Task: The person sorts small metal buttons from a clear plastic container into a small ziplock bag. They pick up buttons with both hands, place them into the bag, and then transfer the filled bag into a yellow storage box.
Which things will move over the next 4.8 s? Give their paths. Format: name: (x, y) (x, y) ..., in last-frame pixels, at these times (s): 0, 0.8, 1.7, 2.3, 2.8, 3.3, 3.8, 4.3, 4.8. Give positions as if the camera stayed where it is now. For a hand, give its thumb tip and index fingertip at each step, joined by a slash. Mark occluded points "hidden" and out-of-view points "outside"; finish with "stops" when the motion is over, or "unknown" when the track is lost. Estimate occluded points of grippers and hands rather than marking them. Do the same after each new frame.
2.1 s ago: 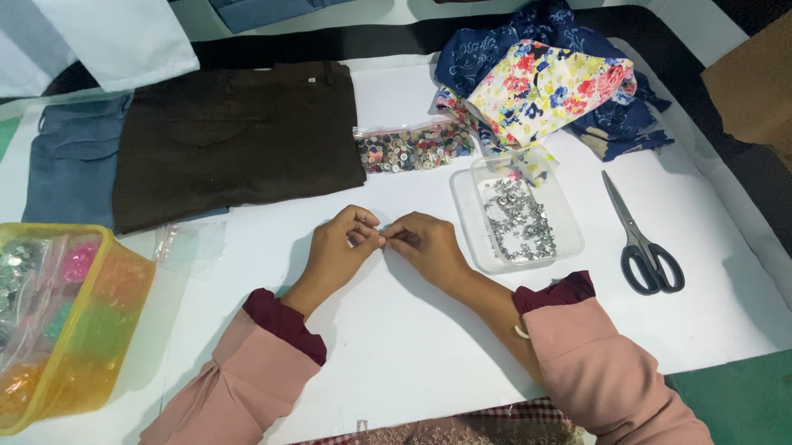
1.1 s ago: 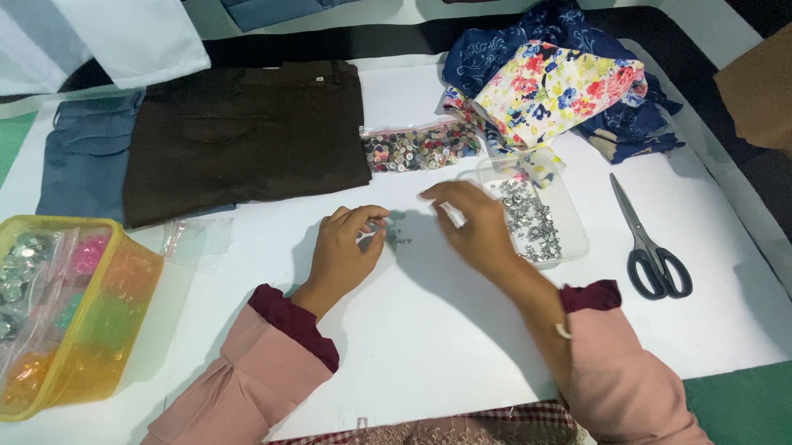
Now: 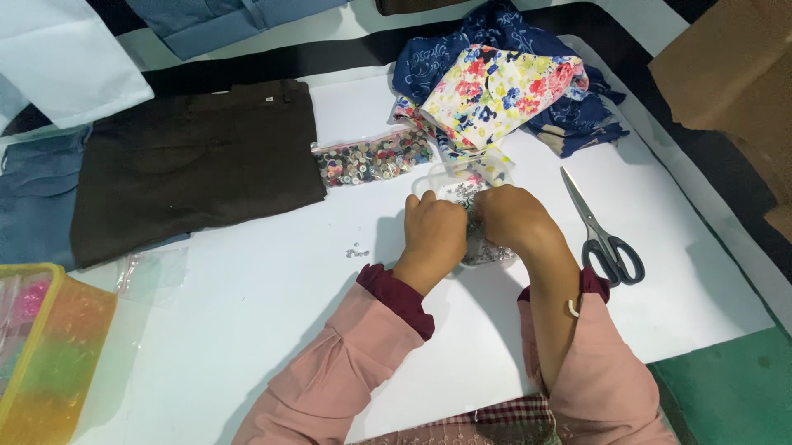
left hand: (448, 233)/(452, 239) (450, 229)/(456, 234) (457, 208)/(458, 205) (363, 249)/(365, 245) (342, 251)/(347, 247) (340, 254)/(344, 245) (340, 263)/(342, 244) (363, 236)/(366, 219) (456, 232)/(462, 237)
right hand: (497, 234)/(483, 221) (485, 233)/(475, 223) (469, 212)/(471, 201) (383, 256)/(376, 247) (380, 249)/(369, 240) (389, 250)/(379, 237) (381, 251)/(367, 239) (486, 216)/(478, 205) (492, 226)/(486, 220)

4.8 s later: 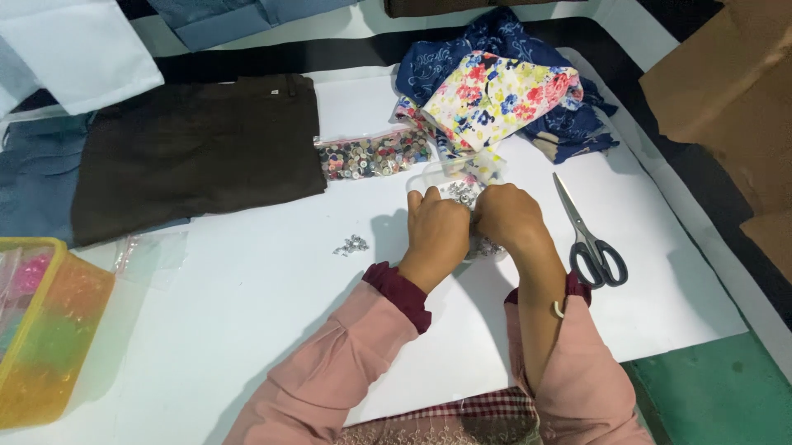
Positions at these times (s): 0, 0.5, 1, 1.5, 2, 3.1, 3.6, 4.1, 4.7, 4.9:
small clear ziplock bag: (156, 252) (156, 252) (156, 252) (156, 252) (156, 252) (156, 252) (164, 250) (174, 260) (215, 266) (259, 260)
bunch of small silver buttons: (353, 245) (353, 245) (353, 245) (351, 242) (350, 240) (334, 248) stops
left hand: (452, 228)/(458, 233) (456, 223)/(456, 236) (459, 217)/(459, 230) (399, 197)/(394, 195) (338, 246)/(340, 240) (273, 264)/(278, 252) (152, 269)/(147, 239) (155, 281)/(137, 237) (200, 272)/(203, 265) (246, 266)/(240, 266)
right hand: (487, 224)/(481, 218) (487, 224)/(480, 217) (475, 218)/(479, 211) (449, 198)/(444, 191) (374, 245)/(365, 239) (358, 237)/(349, 233) (215, 302)/(210, 297) (196, 270)/(202, 266) (231, 261)/(227, 257) (274, 242)/(275, 245)

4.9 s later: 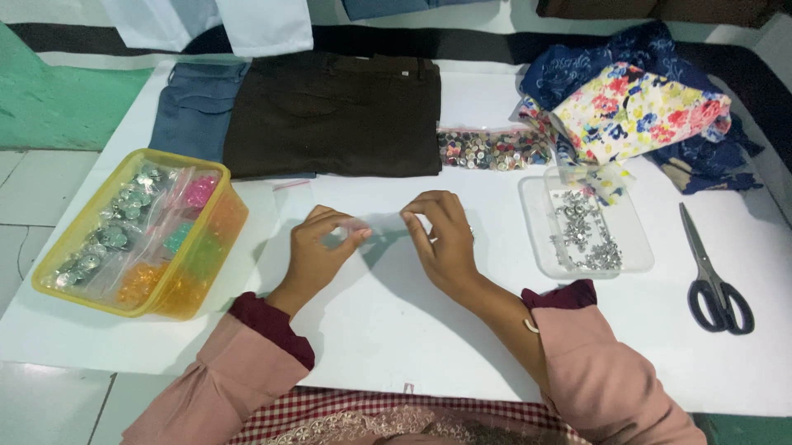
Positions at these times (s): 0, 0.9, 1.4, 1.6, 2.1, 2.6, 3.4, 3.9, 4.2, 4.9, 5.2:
small clear ziplock bag: (381, 227) (420, 190) (428, 207) (432, 209) (430, 207) (425, 208) stops
left hand: (369, 230)/(366, 229) (412, 189)/(408, 190) (425, 209)/(427, 200) (431, 228)/(445, 179) (438, 213)/(437, 184) (438, 209)/(435, 184) (437, 211)/(435, 184) (438, 212)/(435, 184) (438, 212)/(434, 183) (442, 216)/(440, 184) (442, 217)/(440, 185)
right hand: (406, 213)/(405, 216) (432, 188)/(429, 177) (437, 207)/(432, 200) (441, 206)/(435, 199) (443, 197)/(446, 185) (465, 224)/(458, 218) (465, 221)/(459, 217) (466, 221)/(461, 218) (459, 215)/(459, 207) (467, 203)/(462, 196) (470, 220)/(463, 213)

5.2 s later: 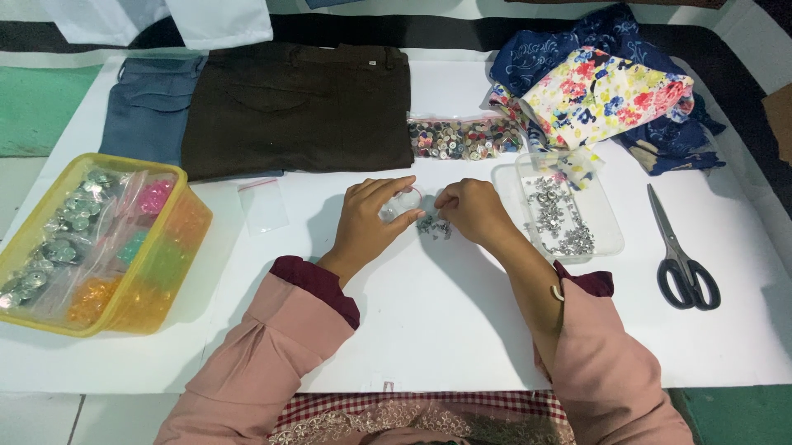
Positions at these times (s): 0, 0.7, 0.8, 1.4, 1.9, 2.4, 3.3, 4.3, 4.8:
left hand: (418, 210)/(414, 177) (419, 210)/(414, 178) (419, 210)/(413, 180) (417, 210)/(413, 179) (418, 209)/(412, 175) (416, 209)/(412, 176) (414, 212)/(409, 168) (411, 205)/(400, 164) (412, 206)/(401, 165)
right hand: (448, 211)/(440, 205) (430, 187)/(428, 179) (424, 186)/(423, 176) (418, 187)/(413, 179) (432, 213)/(425, 204) (434, 217)/(428, 215) (424, 195)/(424, 188) (436, 205)/(426, 193) (430, 220)/(423, 221)

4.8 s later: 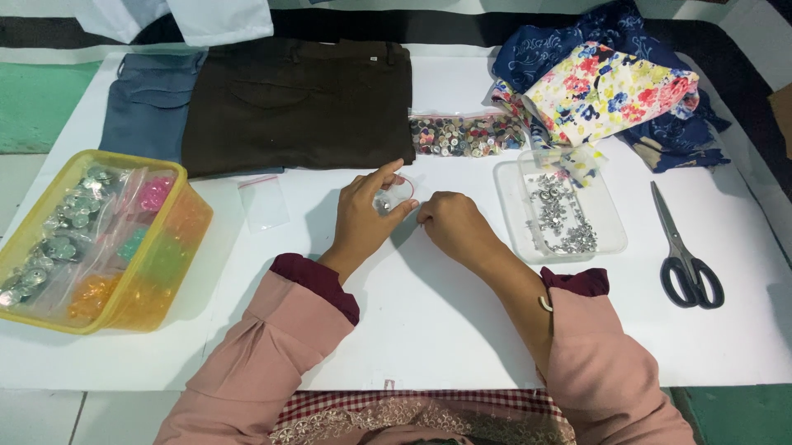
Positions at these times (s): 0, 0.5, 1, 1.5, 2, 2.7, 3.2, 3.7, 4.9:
bunch of small silver buttons: (439, 227) (439, 227) (439, 227) (439, 227) (443, 226) (391, 206) (393, 207) (396, 211) (390, 206)
left hand: (413, 204)/(401, 162) (411, 204)/(405, 163) (414, 211)/(411, 165) (418, 209)/(410, 166) (419, 210)/(410, 166) (417, 210)/(410, 167) (420, 209)/(410, 165) (424, 216)/(417, 170) (418, 206)/(407, 163)
right hand: (431, 218)/(424, 219) (428, 185)/(422, 181) (419, 188)/(408, 184) (439, 184)/(436, 173) (449, 213)/(441, 205) (439, 223)/(435, 218) (428, 200)/(431, 193) (419, 188)/(418, 179) (437, 224)/(427, 210)

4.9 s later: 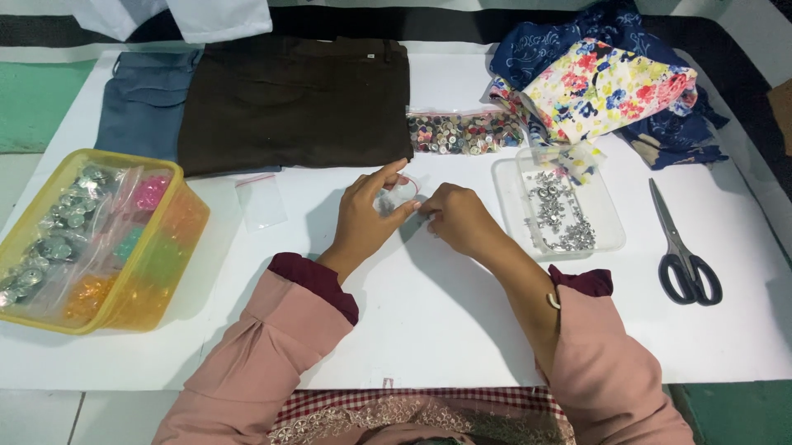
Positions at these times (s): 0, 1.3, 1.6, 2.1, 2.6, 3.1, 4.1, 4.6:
left hand: (415, 205)/(404, 161) (417, 211)/(412, 166) (419, 209)/(410, 164) (420, 209)/(409, 165) (420, 211)/(411, 166) (420, 219)/(420, 172) (419, 201)/(408, 160) (418, 198)/(406, 159)
right hand: (435, 222)/(424, 208) (419, 188)/(411, 179) (445, 194)/(438, 185) (444, 229)/(439, 227) (441, 210)/(441, 201) (425, 195)/(423, 186) (448, 214)/(437, 210) (438, 240)/(430, 233)

